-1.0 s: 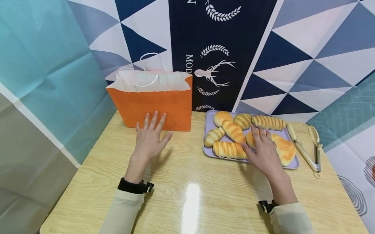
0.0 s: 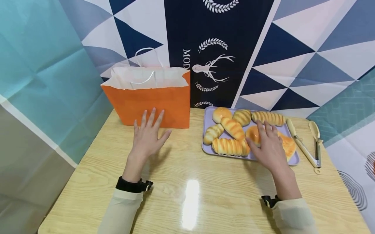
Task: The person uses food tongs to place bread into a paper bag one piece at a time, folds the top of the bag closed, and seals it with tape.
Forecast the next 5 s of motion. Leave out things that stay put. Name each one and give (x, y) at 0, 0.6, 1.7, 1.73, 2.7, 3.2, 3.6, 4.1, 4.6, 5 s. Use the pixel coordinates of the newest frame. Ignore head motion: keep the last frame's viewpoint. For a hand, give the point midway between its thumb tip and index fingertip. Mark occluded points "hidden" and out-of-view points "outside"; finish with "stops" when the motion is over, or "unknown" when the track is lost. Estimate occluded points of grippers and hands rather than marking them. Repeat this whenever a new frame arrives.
orange paper bag: (149, 96) (149, 96) (149, 96) (149, 96) (149, 96) (148, 97) (147, 98) (148, 99) (147, 101) (148, 104)
right hand: (258, 129) (239, 123) (189, 83) (188, 82) (179, 71) (184, 71) (184, 72) (187, 75) (188, 78) (189, 83)

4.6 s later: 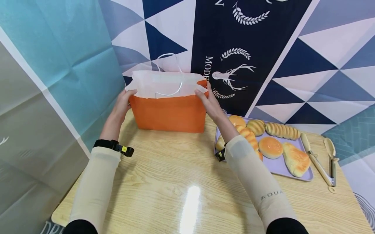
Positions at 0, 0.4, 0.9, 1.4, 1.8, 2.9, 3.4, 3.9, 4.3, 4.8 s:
orange paper bag: (168, 102) (169, 105) (170, 110) (171, 120) (173, 128) (174, 133) stops
left hand: (143, 88) (143, 93) (142, 98) (142, 106) (142, 114) (136, 113) (137, 114) (137, 116) (138, 114) (140, 113)
right hand: (209, 84) (210, 89) (212, 97) (214, 108) (217, 116) (221, 120) (223, 119) (231, 121) (274, 120) (323, 127)

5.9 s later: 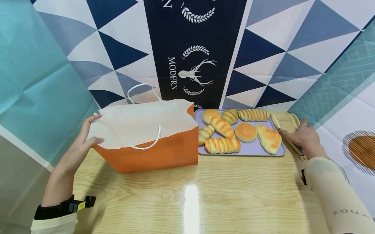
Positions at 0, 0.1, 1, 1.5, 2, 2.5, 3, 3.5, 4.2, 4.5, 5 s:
cream food tongs: (291, 129) (290, 129) (289, 129) (289, 128) (291, 129) (293, 125) (293, 123) (289, 128) (287, 145) (287, 147) (287, 149)
right hand: (301, 124) (300, 125) (297, 132) (295, 133) (296, 134) (299, 129) (302, 125) (295, 136) (293, 148) (294, 149) (295, 152)

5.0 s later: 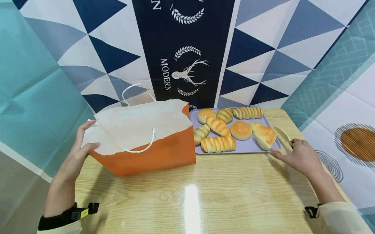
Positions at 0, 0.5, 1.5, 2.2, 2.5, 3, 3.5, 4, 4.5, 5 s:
cream food tongs: (278, 144) (277, 144) (277, 144) (278, 144) (280, 141) (277, 132) (267, 123) (255, 116) (240, 110) (228, 105)
right hand: (289, 148) (287, 153) (286, 149) (286, 151) (289, 150) (286, 138) (276, 130) (264, 122) (250, 118) (239, 112)

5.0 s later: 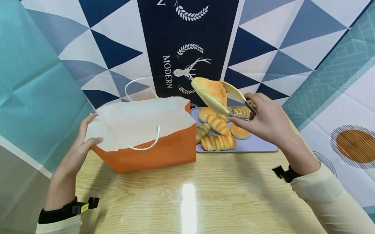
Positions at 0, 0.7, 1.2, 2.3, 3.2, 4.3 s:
cream food tongs: (230, 103) (210, 103) (194, 106) (185, 116) (187, 115) (222, 113)
right hand: (242, 111) (222, 108) (209, 110) (198, 118) (201, 116) (231, 118)

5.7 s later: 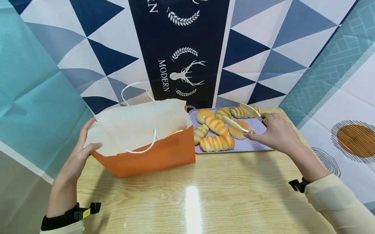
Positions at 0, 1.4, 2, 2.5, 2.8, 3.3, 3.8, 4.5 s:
cream food tongs: (248, 122) (253, 133) (251, 134) (253, 131) (254, 126) (244, 114) (232, 107) (209, 99)
round golden bun: (238, 130) (238, 130) (240, 128) (241, 126) (242, 119) (232, 106) (216, 98) (189, 90)
right hand: (259, 130) (263, 138) (260, 138) (262, 139) (263, 133) (255, 121) (242, 113) (220, 104)

